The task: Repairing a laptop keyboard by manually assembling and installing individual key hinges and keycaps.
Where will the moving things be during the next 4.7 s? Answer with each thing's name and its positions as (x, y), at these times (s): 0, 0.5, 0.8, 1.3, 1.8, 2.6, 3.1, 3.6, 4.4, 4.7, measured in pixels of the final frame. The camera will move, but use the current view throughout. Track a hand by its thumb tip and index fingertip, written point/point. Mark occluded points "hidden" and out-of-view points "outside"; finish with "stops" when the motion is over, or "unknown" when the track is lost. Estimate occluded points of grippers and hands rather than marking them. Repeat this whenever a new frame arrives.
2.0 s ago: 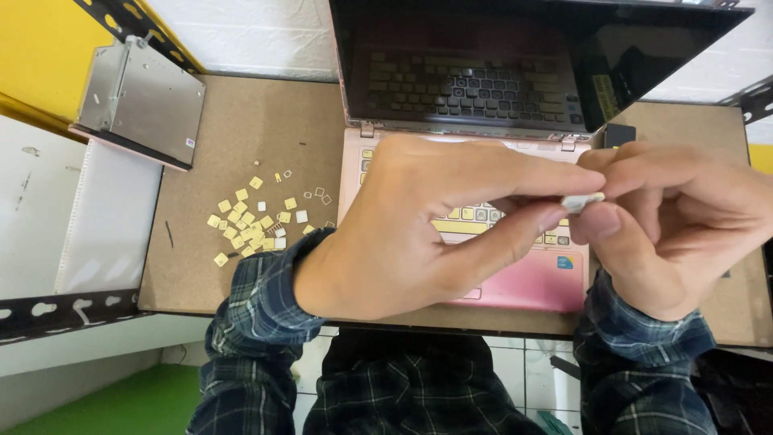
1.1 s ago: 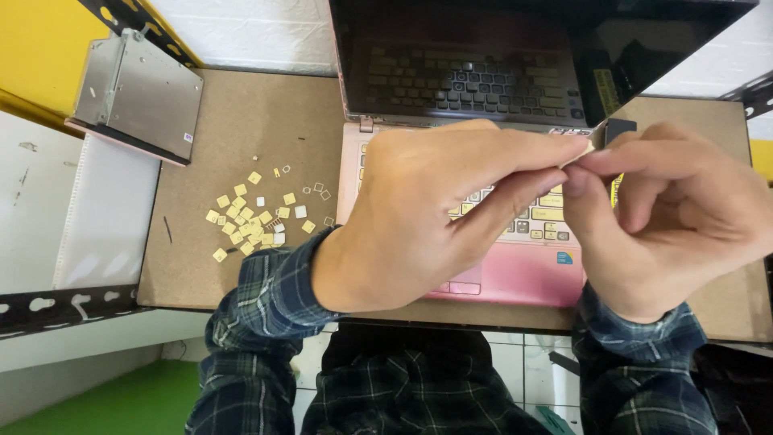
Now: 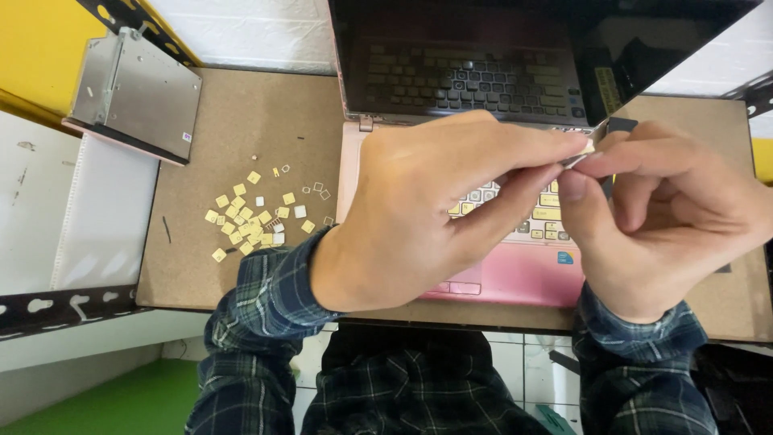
yellow keycap with white hinge: (579, 155) (564, 156) (556, 155) (554, 149) (550, 149) (553, 142) (567, 139) (560, 165) (559, 157) (548, 149)
left hand: (556, 163)/(579, 148) (544, 159)/(564, 157) (540, 163)/(545, 144) (541, 156)/(570, 143) (533, 153)/(564, 149) (536, 149)/(563, 136) (552, 167)/(569, 146) (538, 164)/(555, 169) (557, 167)/(560, 166) (535, 159)/(542, 163)
right hand: (564, 157)/(583, 171) (563, 167)/(586, 146) (563, 165)/(588, 153) (568, 157)/(580, 133) (560, 146)/(580, 135) (560, 134)/(572, 135) (555, 139)/(575, 143) (546, 179)/(591, 133) (568, 162)/(583, 153) (564, 144)/(566, 149)

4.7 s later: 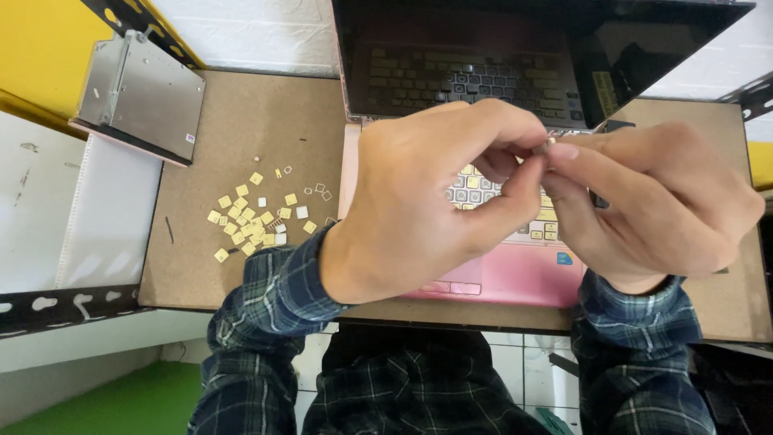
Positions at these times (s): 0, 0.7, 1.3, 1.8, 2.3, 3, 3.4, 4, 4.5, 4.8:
yellow keycap with white hinge: (546, 146) (569, 149) (570, 157) (572, 156) (575, 156) (579, 145) (570, 164) (571, 155) (572, 146) (571, 140)
left hand: (533, 155)/(540, 158) (551, 154)/(555, 169) (549, 146)/(547, 182) (550, 144)/(559, 166) (553, 147)/(556, 170) (554, 145)/(558, 153) (549, 147)/(543, 163) (550, 139)/(550, 154) (553, 160)/(558, 167) (551, 157)/(555, 155)
right hand: (562, 142)/(564, 147) (558, 161)/(575, 134) (560, 172)/(578, 145) (562, 160)/(578, 146) (573, 157)/(589, 147) (576, 154)/(587, 136) (556, 170)/(568, 146) (572, 163)/(581, 136) (574, 163)/(580, 155) (568, 173)/(581, 158)

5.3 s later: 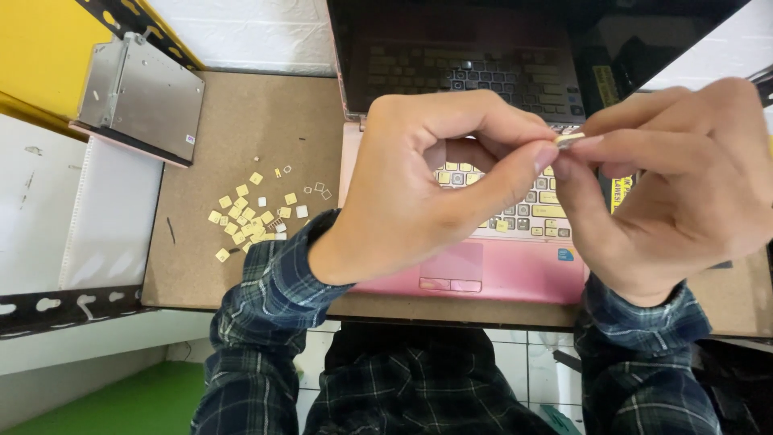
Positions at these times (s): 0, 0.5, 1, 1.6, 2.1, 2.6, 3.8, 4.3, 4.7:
yellow keycap with white hinge: (569, 139) (564, 140) (566, 149) (579, 157) (582, 159) (580, 163) (559, 170) (567, 158) (563, 161)
left hand: (549, 156)/(559, 153) (542, 155)/(553, 154) (548, 153)/(555, 158) (560, 162)/(561, 167) (568, 168)/(569, 174) (566, 164)/(562, 176) (543, 167)/(536, 193) (550, 161)/(552, 169) (549, 167)/(547, 180)
right hand: (561, 134)/(587, 142) (564, 147)/(584, 139) (572, 153)/(579, 114) (570, 160)/(583, 142) (582, 161)/(575, 140) (575, 161)/(578, 144) (562, 168)/(558, 156) (580, 162)/(585, 146) (566, 158)/(576, 156)

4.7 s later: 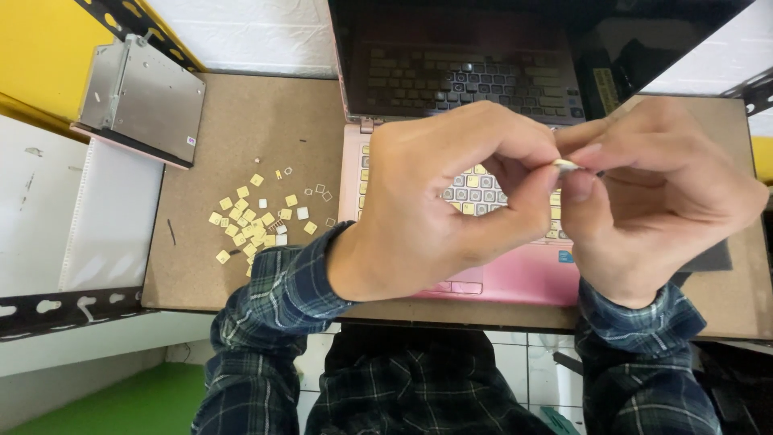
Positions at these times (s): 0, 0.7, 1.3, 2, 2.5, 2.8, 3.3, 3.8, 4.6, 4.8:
yellow keycap with white hinge: (565, 164) (556, 163) (562, 166) (541, 173) (568, 182) (555, 189) (575, 202) (561, 213) (578, 198) (579, 211)
left hand: (551, 170)/(550, 183) (534, 177)/(530, 188) (544, 177)/(557, 172) (518, 177)/(551, 170) (559, 185)/(569, 191) (542, 191)/(557, 202) (562, 202)/(601, 188) (568, 215)/(587, 220) (559, 205)/(575, 183) (552, 226)/(578, 208)
right hand: (567, 161)/(578, 159) (551, 151)/(570, 161) (564, 164)/(566, 168) (556, 169)/(555, 176) (575, 180)/(575, 189) (556, 190)/(549, 190) (598, 193)/(574, 198) (571, 199)/(562, 225) (578, 217)/(582, 159) (590, 217)/(598, 180)

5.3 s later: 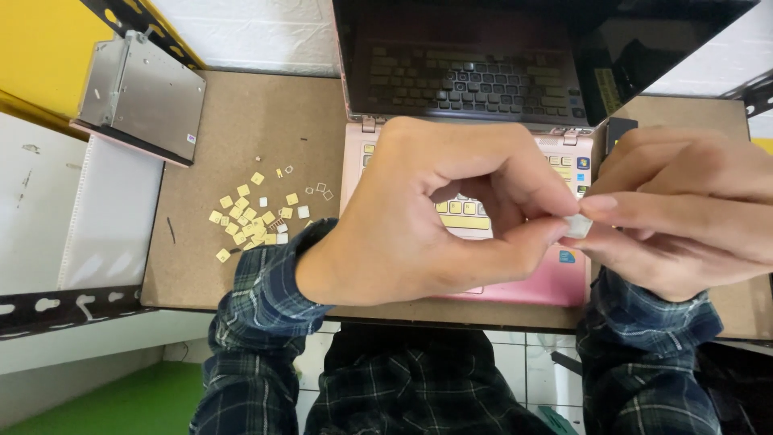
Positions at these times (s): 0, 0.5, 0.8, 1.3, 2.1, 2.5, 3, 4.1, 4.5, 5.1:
yellow keycap with white hinge: (577, 225) (584, 237) (591, 228) (568, 216) (571, 212) (577, 209) (581, 212) (579, 219) (578, 224) (571, 215)
left hand: (572, 233)/(572, 226) (571, 246)/(568, 239) (563, 234)/(578, 219) (548, 230)/(548, 229) (555, 221)/(558, 232) (562, 211)/(565, 230) (570, 225)/(570, 233) (565, 224)/(565, 231) (561, 222)/(556, 235) (560, 208)/(558, 221)
right hand: (567, 228)/(584, 201) (584, 240)/(586, 215) (616, 234)/(598, 198) (577, 232)/(585, 184) (574, 214)/(564, 213) (577, 216)/(565, 216) (579, 217)/(560, 227) (570, 223)/(562, 231) (559, 233)/(557, 231) (584, 214)/(561, 220)

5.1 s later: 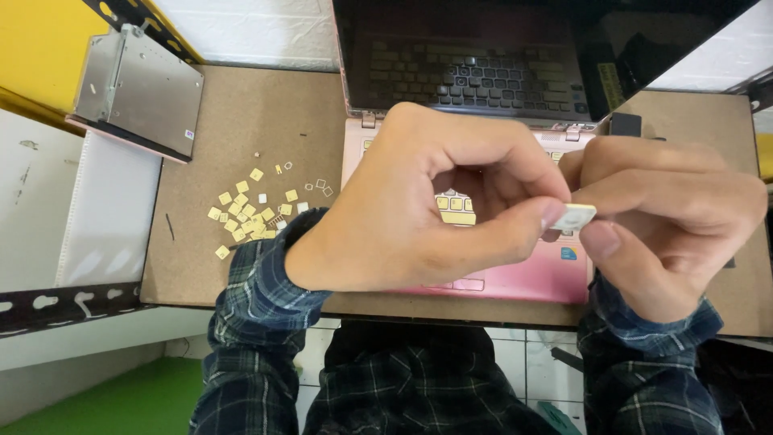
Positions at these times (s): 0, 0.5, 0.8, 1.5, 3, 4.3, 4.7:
yellow keycap with white hinge: (574, 216) (569, 199) (552, 191) (547, 183) (555, 195) (556, 198) (547, 189)
left hand: (563, 210)/(561, 224) (562, 216)/(559, 215) (536, 198)/(527, 214) (529, 190)/(522, 203) (538, 202)/(537, 212) (537, 205)/(525, 220) (531, 203)/(518, 212)
right hand: (587, 215)/(563, 220) (576, 193)/(564, 195) (543, 190)/(541, 182) (539, 179)/(544, 185) (577, 208)/(544, 203) (549, 199)/(552, 195) (543, 194)/(544, 212)

